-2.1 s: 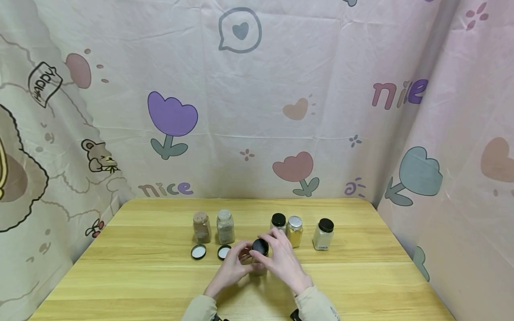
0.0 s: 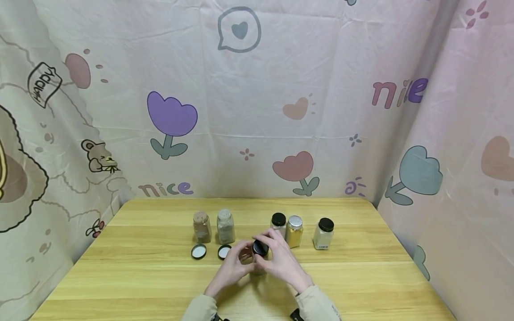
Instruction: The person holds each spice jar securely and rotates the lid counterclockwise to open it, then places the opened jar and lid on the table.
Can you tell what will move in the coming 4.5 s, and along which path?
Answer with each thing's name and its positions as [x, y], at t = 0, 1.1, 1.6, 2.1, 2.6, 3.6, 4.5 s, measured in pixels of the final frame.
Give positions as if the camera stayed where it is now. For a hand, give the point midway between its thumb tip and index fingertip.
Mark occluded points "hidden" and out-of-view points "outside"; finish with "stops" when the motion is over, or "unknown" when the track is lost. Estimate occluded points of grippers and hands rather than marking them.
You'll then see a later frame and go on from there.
glass jar of light brown spice: [258, 264] [258, 261] [258, 254] [256, 246] [252, 234] [252, 225] [251, 224]
left hand: [255, 258] [256, 259] [256, 256] [251, 245] [246, 233] [241, 223] [233, 232]

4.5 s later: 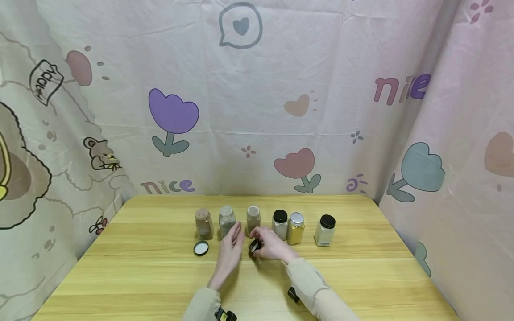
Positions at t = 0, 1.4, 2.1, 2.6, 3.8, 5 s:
glass jar of pale spice: [279, 229] [279, 229] [279, 229] [277, 228] [276, 249] [270, 259]
black screw lid: [280, 216] [280, 216] [280, 216] [278, 217] [277, 234] [271, 243]
left hand: [235, 229] [233, 231] [233, 232] [233, 232] [237, 232] [267, 241]
right hand: [247, 249] [256, 231] [261, 226] [268, 230] [269, 238] [265, 255]

